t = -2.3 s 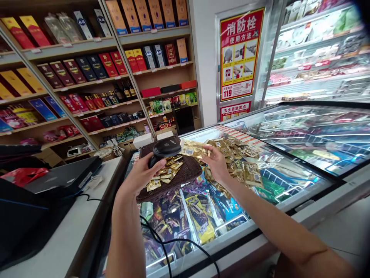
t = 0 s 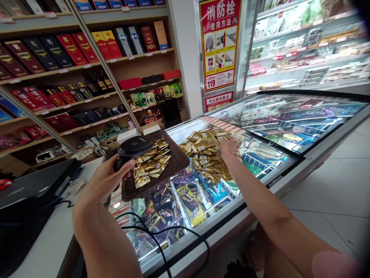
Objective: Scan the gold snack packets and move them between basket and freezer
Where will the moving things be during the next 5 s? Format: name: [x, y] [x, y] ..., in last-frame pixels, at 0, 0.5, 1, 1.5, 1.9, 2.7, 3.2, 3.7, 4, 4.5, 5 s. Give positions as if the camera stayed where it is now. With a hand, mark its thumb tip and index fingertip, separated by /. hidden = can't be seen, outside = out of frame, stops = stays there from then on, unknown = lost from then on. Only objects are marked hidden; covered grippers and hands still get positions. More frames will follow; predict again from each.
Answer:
black handheld barcode scanner: [133, 148] [114, 153] [111, 152] [133, 146] [151, 152] [167, 157] [168, 156] [156, 154] [141, 155] [114, 157] [121, 152]
gold snack packet: hidden hidden [145, 154] [184, 144] [195, 142] [193, 149] [193, 149] [219, 134] [222, 140] hidden hidden
gold snack packet: hidden hidden hidden hidden hidden hidden hidden hidden hidden [150, 173] [162, 153]
left hand: [137, 162]/[133, 165] [120, 163]/[119, 169] [118, 162]/[118, 167] [138, 159]/[134, 163] [152, 165]/[148, 168] [166, 170]/[161, 170] [167, 169]/[163, 170] [156, 169]/[151, 170] unknown
right hand: [223, 142]/[228, 138] [150, 160]/[149, 160] [142, 154]/[145, 154] [184, 149]/[187, 143] [197, 136]/[197, 136] [193, 138]/[194, 142] [192, 139]/[194, 143] [221, 131]/[222, 130] [227, 141]/[229, 138] [148, 172]/[152, 168] [166, 150]/[163, 150]

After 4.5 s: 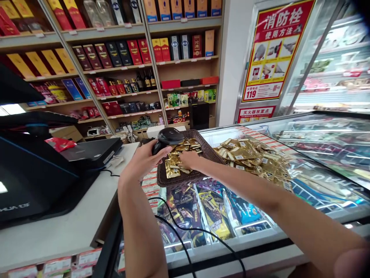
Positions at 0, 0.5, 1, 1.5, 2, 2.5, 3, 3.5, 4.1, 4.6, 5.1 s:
black handheld barcode scanner: [169, 137] [177, 134] [212, 140] [212, 141] [211, 141] [186, 133] [168, 136] [170, 136] [199, 142] [214, 149] [214, 147]
gold snack packet: [182, 165] [199, 149] [236, 145] [238, 144] [248, 144] hidden hidden hidden hidden hidden hidden
gold snack packet: hidden hidden hidden hidden hidden hidden hidden [188, 169] [239, 155] [246, 150] [243, 150]
left hand: [173, 148]/[167, 153] [181, 144]/[175, 150] [213, 152]/[205, 155] [214, 153]/[206, 155] [213, 151]/[203, 155] [191, 144]/[181, 150] [174, 145]/[167, 150] [175, 145]/[169, 150] [199, 152]/[192, 157] [216, 159]/[206, 162] [215, 158]/[205, 160]
right hand: [181, 164]/[183, 161] [204, 146]/[200, 146] [247, 155]/[238, 150] [250, 154]/[242, 148] [259, 147]/[252, 141] [267, 154]/[264, 151] [189, 158]/[193, 159] [192, 168]/[193, 163] [237, 149]/[237, 149] [245, 145]/[247, 146] [244, 146]/[245, 147]

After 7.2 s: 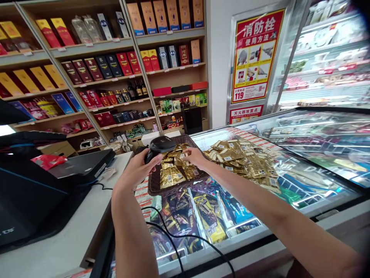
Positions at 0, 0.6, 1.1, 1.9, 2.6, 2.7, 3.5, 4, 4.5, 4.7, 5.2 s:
black handheld barcode scanner: [160, 146] [195, 161] [198, 159] [181, 151] [149, 151] [149, 151] [184, 158] [191, 154] [191, 154] [185, 153] [179, 153]
gold snack packet: [183, 159] [228, 166] [228, 166] [243, 148] hidden hidden hidden hidden hidden hidden hidden
gold snack packet: hidden hidden hidden hidden [166, 179] [167, 179] [221, 157] [221, 158] [227, 158] [251, 149] hidden
left hand: [164, 156]/[160, 159] [193, 172]/[189, 169] [197, 172]/[191, 172] [179, 164]/[173, 166] [151, 160]/[147, 166] [152, 159]/[147, 165] [181, 170]/[177, 170] [192, 167]/[186, 166] [191, 167]/[184, 167] [185, 166]/[179, 165] [178, 165]/[174, 164]
right hand: [182, 160]/[184, 156] [219, 148]/[219, 150] [219, 149]/[219, 152] [239, 147]/[241, 145] [162, 187]/[167, 175] [164, 186]/[167, 175] [219, 143]/[225, 151] [220, 144]/[225, 152] [228, 142]/[231, 150] [255, 139]/[252, 144] [245, 145]/[246, 146]

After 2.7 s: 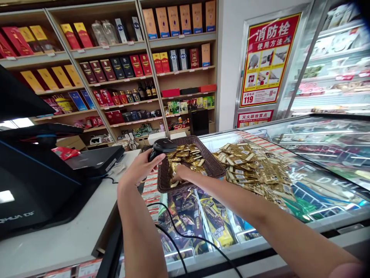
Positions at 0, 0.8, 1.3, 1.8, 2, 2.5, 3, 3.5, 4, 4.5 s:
black handheld barcode scanner: [163, 148] [198, 157] [205, 153] [204, 152] [198, 151] [192, 151] [168, 150] [169, 146] [204, 149] [207, 151]
gold snack packet: [176, 178] [233, 159] [233, 160] [239, 160] [264, 152] hidden hidden hidden hidden hidden
gold snack packet: hidden hidden hidden hidden hidden hidden [183, 174] [195, 165] [230, 154] [229, 152]
left hand: [166, 155]/[161, 161] [195, 168]/[190, 167] [206, 165]/[198, 164] [205, 165]/[196, 165] [199, 164]/[192, 163] [192, 162]/[186, 162] [172, 158]/[165, 161] [173, 154]/[168, 157] [205, 157]/[199, 162] [209, 160]/[201, 163]
right hand: [173, 184]/[175, 173] [232, 144]/[237, 152] [232, 145]/[237, 154] [240, 144]/[243, 153] [269, 142]/[265, 147] [258, 148]/[258, 149] [187, 173]/[185, 167] [190, 164]/[193, 159] [235, 150]/[238, 153] [239, 149]/[237, 150]

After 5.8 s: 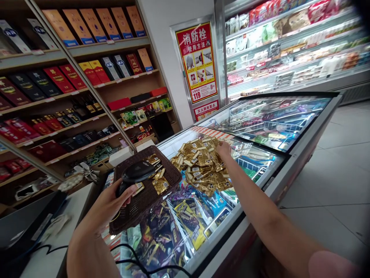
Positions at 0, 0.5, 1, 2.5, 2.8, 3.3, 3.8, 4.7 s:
black handheld barcode scanner: [136, 173] [113, 184] [95, 188] [141, 173] [139, 173] [104, 182] [73, 195] [124, 177]
gold snack packet: hidden hidden hidden [176, 160] [192, 154] hidden hidden hidden
left hand: [139, 186]/[134, 192] [121, 192]/[116, 200] [102, 194]/[102, 201] [143, 182]/[139, 191] [142, 183]/[138, 190] [112, 186]/[110, 195] [81, 200]/[84, 210] [125, 187]/[125, 195]
right hand: [218, 147]/[217, 145] [178, 159]/[178, 157] [148, 176]/[146, 175] [186, 164]/[181, 164] [198, 153]/[194, 149] [175, 166]/[174, 163] [137, 169]/[141, 164] [174, 162]/[176, 166]

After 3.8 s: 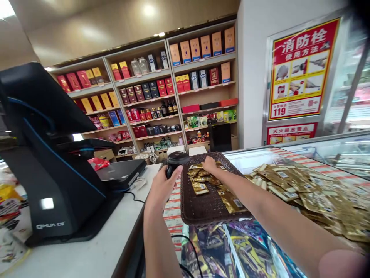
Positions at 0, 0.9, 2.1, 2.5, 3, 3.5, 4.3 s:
black handheld barcode scanner: [176, 160] [226, 164] [210, 164] [183, 163] [181, 162] [202, 154] [235, 161]
gold snack packet: hidden hidden hidden hidden [196, 174] [244, 172] [273, 167]
left hand: [183, 167]/[177, 176] [230, 175]/[220, 183] [219, 176]/[205, 180] [191, 170]/[183, 178] [188, 170]/[182, 178] [208, 165]/[201, 172] [243, 175]/[228, 180]
right hand: [203, 163]/[206, 161] [271, 174]/[269, 179] [303, 176]/[311, 173] [224, 173]/[224, 171] [198, 173]/[195, 173] [257, 178]/[253, 177] [293, 168]/[287, 170]

